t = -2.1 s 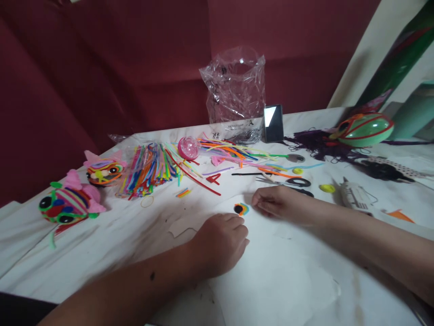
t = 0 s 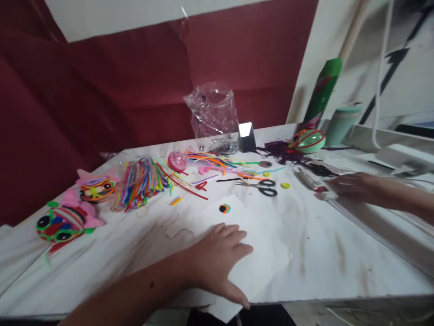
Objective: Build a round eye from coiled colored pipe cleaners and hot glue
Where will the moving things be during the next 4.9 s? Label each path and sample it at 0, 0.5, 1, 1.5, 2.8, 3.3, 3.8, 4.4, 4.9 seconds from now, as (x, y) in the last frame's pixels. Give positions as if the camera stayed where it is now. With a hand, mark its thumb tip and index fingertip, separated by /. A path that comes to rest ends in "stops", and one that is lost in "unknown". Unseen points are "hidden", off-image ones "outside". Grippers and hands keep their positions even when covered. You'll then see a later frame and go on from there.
white hot glue gun: (319, 186) (309, 185) (309, 185) (309, 185) (309, 185) (318, 190) (304, 183) (300, 182) (300, 182)
left hand: (246, 306)/(251, 250) (235, 301)/(230, 266) (237, 269)/(227, 257) (235, 263)/(228, 255) (239, 265)/(227, 256) (254, 309)/(244, 259) (233, 304)/(239, 266) (239, 277)/(232, 253) (239, 259)/(231, 241)
right hand: (338, 190)/(328, 184) (237, 201)/(234, 204) (236, 205)/(231, 208) (233, 220)/(228, 223) unknown

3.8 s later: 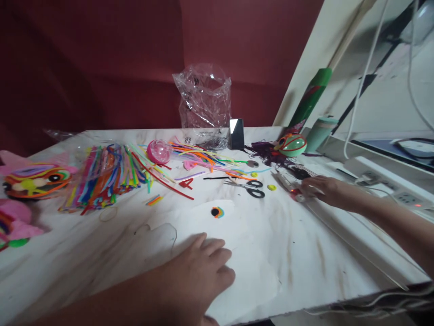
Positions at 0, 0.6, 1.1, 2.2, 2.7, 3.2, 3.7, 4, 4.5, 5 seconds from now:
short cream pipe cleaner piece: hidden hidden hidden hidden hidden hidden hidden (240, 163) (218, 187) (223, 199)
left hand: outside/(230, 281) (229, 292)/(221, 263) (230, 272)/(220, 251) (134, 165)/(134, 172) (143, 195)/(144, 199) (146, 190)/(149, 195) (152, 196)/(149, 204) (155, 182)/(156, 188) (205, 192)/(204, 196) (224, 211)/(221, 218)
right hand: (308, 188)/(301, 189) (228, 209)/(221, 209) (232, 198)/(229, 198) (241, 183)/(243, 192) (245, 179)/(244, 187) unknown

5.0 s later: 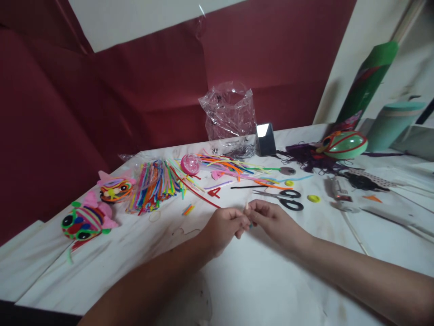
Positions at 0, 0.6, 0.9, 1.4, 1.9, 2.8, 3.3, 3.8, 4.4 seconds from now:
short cream pipe cleaner piece: (247, 208) (248, 223) (249, 223) (246, 220) (247, 220) hidden hidden hidden hidden
left hand: (248, 220)/(246, 227) (244, 231)/(241, 237) (241, 227)/(241, 236) (243, 215)/(242, 223) (243, 215)/(241, 224) (251, 239)/(248, 248) (256, 255)/(250, 258) (257, 254)/(249, 258) (257, 253)/(257, 250)
right hand: (242, 211)/(247, 218) (250, 222)/(253, 233) (253, 223)/(257, 233) (249, 219)/(251, 228) (250, 221)/(253, 227) (259, 215)/(264, 224) (259, 221)/(254, 225) (260, 225)/(262, 227) (257, 222)/(256, 228)

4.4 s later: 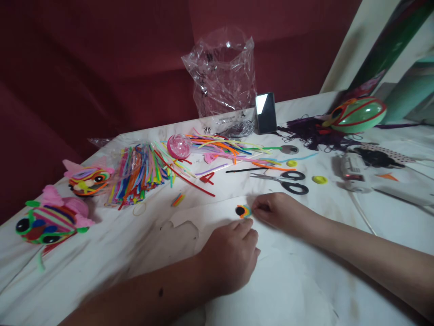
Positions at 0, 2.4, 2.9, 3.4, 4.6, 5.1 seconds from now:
white hot glue gun: (353, 172) (353, 172) (366, 176) (407, 152) hidden hidden
left hand: (256, 248)/(255, 243) (257, 255)/(251, 264) (258, 258)/(252, 262) (239, 226)/(241, 233) (228, 213)/(231, 218) (228, 215)/(231, 219)

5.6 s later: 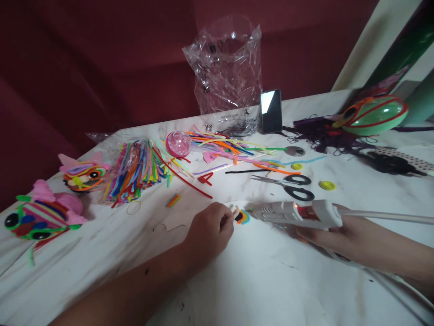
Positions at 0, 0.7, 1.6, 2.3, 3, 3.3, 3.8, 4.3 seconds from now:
white hot glue gun: (299, 214) (307, 210) (311, 211) (311, 211) (323, 207) (355, 202) (325, 214) (326, 216)
right hand: (294, 224)/(297, 232) (295, 223)/(300, 233) (296, 226)/(304, 235) (296, 226)/(305, 237) (301, 220)/(310, 232) (320, 226)/(320, 234) (303, 233)/(313, 240) (307, 234)/(311, 239)

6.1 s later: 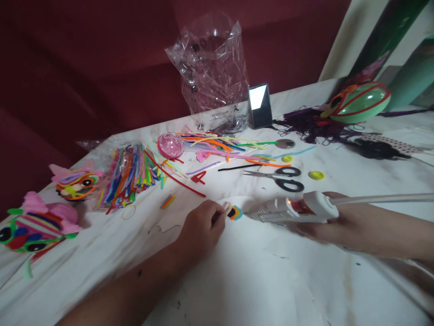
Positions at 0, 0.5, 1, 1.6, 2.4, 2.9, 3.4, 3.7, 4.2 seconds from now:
white hot glue gun: hidden (305, 197) (301, 206) (297, 217) stops

